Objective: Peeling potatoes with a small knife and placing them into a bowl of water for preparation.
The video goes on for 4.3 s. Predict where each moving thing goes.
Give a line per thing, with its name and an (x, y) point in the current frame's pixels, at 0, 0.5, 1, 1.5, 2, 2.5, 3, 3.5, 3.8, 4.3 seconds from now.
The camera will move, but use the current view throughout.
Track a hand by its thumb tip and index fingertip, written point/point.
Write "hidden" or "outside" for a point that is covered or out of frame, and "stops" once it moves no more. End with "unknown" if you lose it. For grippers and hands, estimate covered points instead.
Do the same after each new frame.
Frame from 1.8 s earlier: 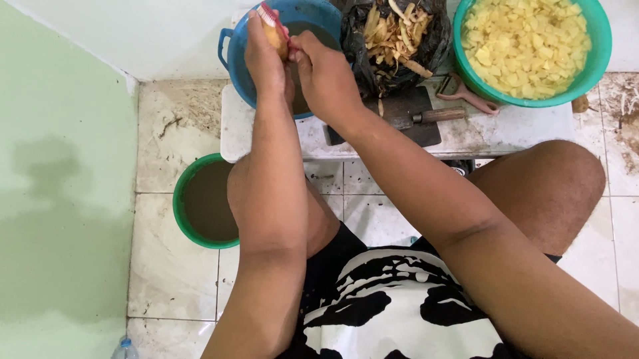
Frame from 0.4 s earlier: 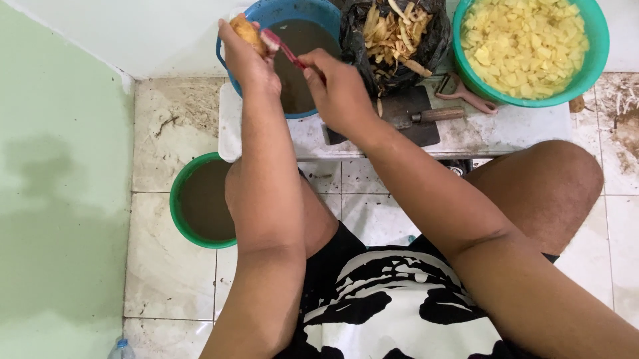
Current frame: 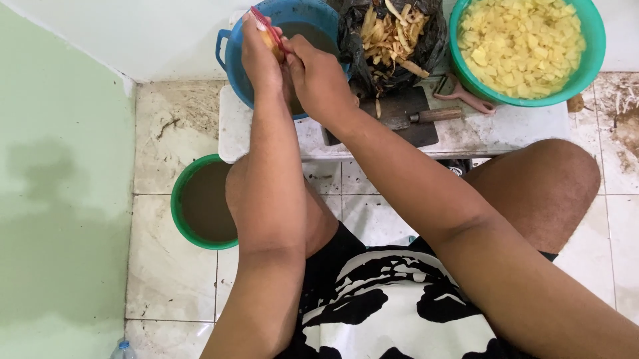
brown potato: (269, 41) (255, 39) (249, 40) (251, 41) (263, 32) (256, 37) (258, 40) (260, 41) (264, 43) (264, 47)
red toothbrush: (278, 40) (287, 66) (307, 79) (297, 81) (276, 47) (289, 69) (289, 66) (289, 72) (287, 57) (278, 63)
left hand: (245, 24)/(274, 23) (232, 31)/(262, 26) (222, 31)/(236, 28) (225, 14)/(247, 31) (236, 17)/(266, 24) (230, 25)/(254, 29) (233, 27)/(256, 27) (235, 27)/(259, 28) (238, 26)/(266, 35) (241, 26)/(268, 36)
right hand: (292, 55)/(284, 56) (301, 83)/(295, 76) (315, 84)/(313, 88) (308, 85)/(303, 93) (292, 61)/(279, 47) (303, 88)/(294, 73) (300, 87)/(290, 74) (303, 94)/(293, 80) (298, 80)/(287, 69) (291, 81)/(282, 62)

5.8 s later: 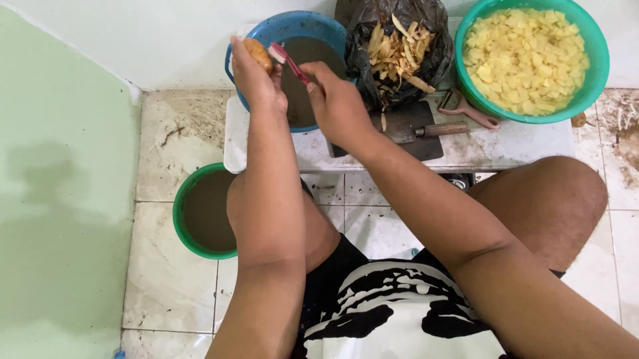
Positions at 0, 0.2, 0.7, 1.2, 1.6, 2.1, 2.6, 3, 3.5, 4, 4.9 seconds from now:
brown potato: (258, 55) (267, 55) (265, 55) (272, 56) (268, 56) (270, 56) (272, 56) (272, 59) (272, 59) (276, 59) (279, 59)
red toothbrush: (298, 72) (289, 67) (288, 72) (294, 78) (292, 87) (290, 87) (292, 85) (293, 73) stops
left hand: (234, 41)/(252, 42) (243, 46)/(270, 40) (244, 41)/(260, 40) (256, 43)/(269, 45) (250, 45)/(265, 46) (255, 44)/(268, 46) (252, 44)/(278, 49) (252, 50)/(277, 46) (252, 48)/(272, 44) (254, 44)/(277, 46) (260, 53)/(283, 45)
right hand: (311, 85)/(299, 74) (303, 84)/(291, 67) (303, 95)/(289, 79) (304, 94)/(294, 85) (306, 107)/(294, 88) (302, 105)/(291, 92) (306, 105)/(294, 94) (301, 90)/(293, 81) (302, 89)/(294, 78) (302, 87)/(293, 75) (301, 85)/(293, 80)

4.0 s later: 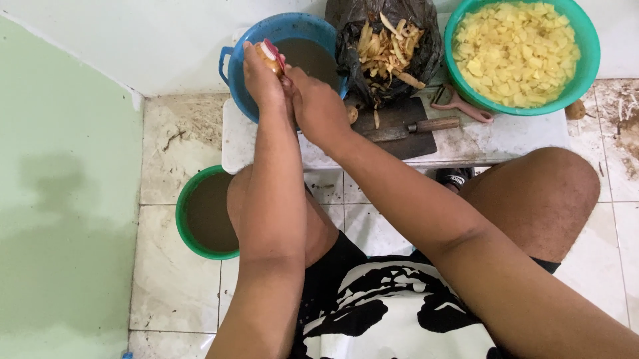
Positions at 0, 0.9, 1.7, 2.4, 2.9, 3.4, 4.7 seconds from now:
brown potato: (268, 59) (270, 59) (242, 56) (254, 58) (265, 58) stops
red toothbrush: (284, 67) (283, 67) (284, 71) (278, 76) (287, 73) (286, 68) (281, 88)
left hand: (245, 45)/(268, 46) (252, 53)/(274, 44) (217, 44)/(240, 40) (232, 44)/(256, 44) (245, 45)/(269, 45) (252, 45)/(275, 48) (246, 45)/(270, 48)
right hand: (292, 85)/(284, 73) (291, 83)/(284, 78) (297, 86)/(285, 69) (292, 95)/(280, 80) (298, 91)/(286, 77) (297, 89)/(285, 74) (299, 110)/(288, 94)

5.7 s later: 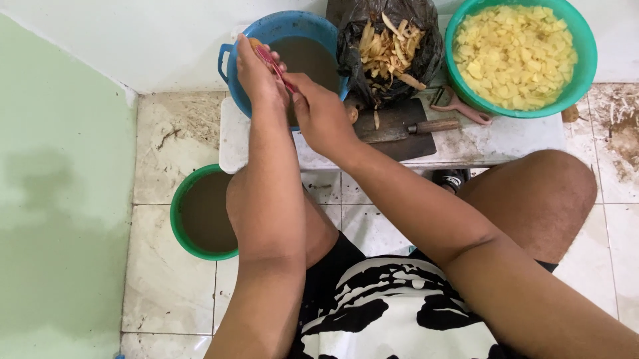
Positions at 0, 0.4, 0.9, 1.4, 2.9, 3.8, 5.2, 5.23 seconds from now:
brown potato: (258, 50) (261, 56) (267, 59) (267, 62) (257, 55) (250, 48) (272, 55) (272, 55)
red toothbrush: (283, 77) (277, 68) (278, 67) (278, 73) (281, 84) (281, 74) (281, 58) (280, 57)
left hand: (240, 39)/(258, 44) (242, 43)/(263, 49) (251, 45)/(275, 53) (250, 50)/(273, 54) (241, 48)/(256, 51) (226, 37)/(243, 39) (252, 44)/(275, 48) (251, 44)/(276, 48)
right hand: (297, 93)/(284, 75) (291, 89)/(279, 73) (291, 87)/(280, 70) (289, 87)/(279, 74) (298, 102)/(284, 86) (294, 91)/(279, 70) (289, 73)/(277, 63) (287, 71)/(277, 63)

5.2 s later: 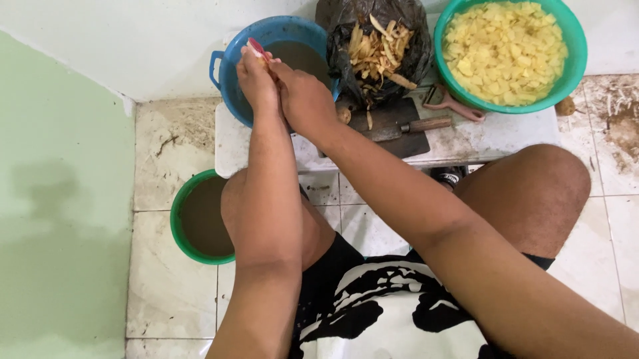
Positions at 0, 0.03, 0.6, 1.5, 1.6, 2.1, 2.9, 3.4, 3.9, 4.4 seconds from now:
red toothbrush: (270, 63) (268, 62) (273, 62) (269, 65) (269, 64) (278, 69) (281, 85) (280, 95) (275, 95) (272, 70)
right hand: (277, 77)/(266, 68) (276, 76)/(266, 68) (283, 73)/(273, 66) (278, 76)/(271, 78) (278, 76)/(268, 72) (289, 81)/(282, 77) (291, 98)/(282, 85) (295, 113)/(285, 97) (292, 114)/(280, 99) (283, 88)/(275, 80)

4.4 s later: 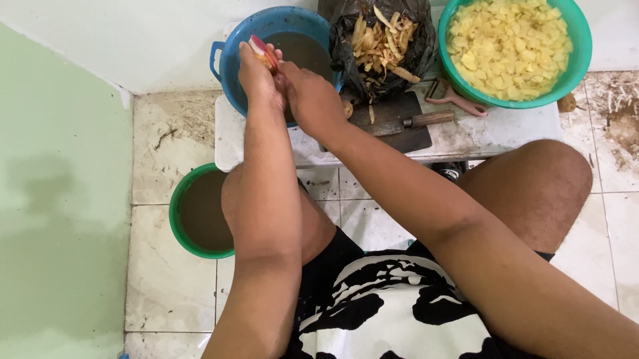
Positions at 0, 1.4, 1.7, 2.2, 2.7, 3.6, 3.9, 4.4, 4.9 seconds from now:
brown potato: (264, 59) (249, 49) (257, 54) (258, 56) (247, 52) (251, 58) (248, 59) (249, 60) (265, 59)
red toothbrush: (275, 62) (281, 76) (275, 68) (281, 77) (277, 77) (272, 78) (272, 83) (276, 86) (286, 73)
left hand: (242, 46)/(269, 44) (225, 38)/(241, 39) (237, 37)/(261, 46) (240, 38)/(256, 44) (228, 39)/(227, 36) (228, 41)/(249, 48) (226, 47)/(247, 59) (227, 47)/(244, 54) (249, 40)/(258, 44)
right hand: (286, 80)/(277, 71) (295, 95)/(286, 77) (287, 84)/(276, 69) (295, 90)/(283, 79) (317, 107)/(312, 119) (286, 94)/(273, 78) (293, 103)/(277, 84) (294, 107)/(281, 86) (303, 96)/(290, 77)

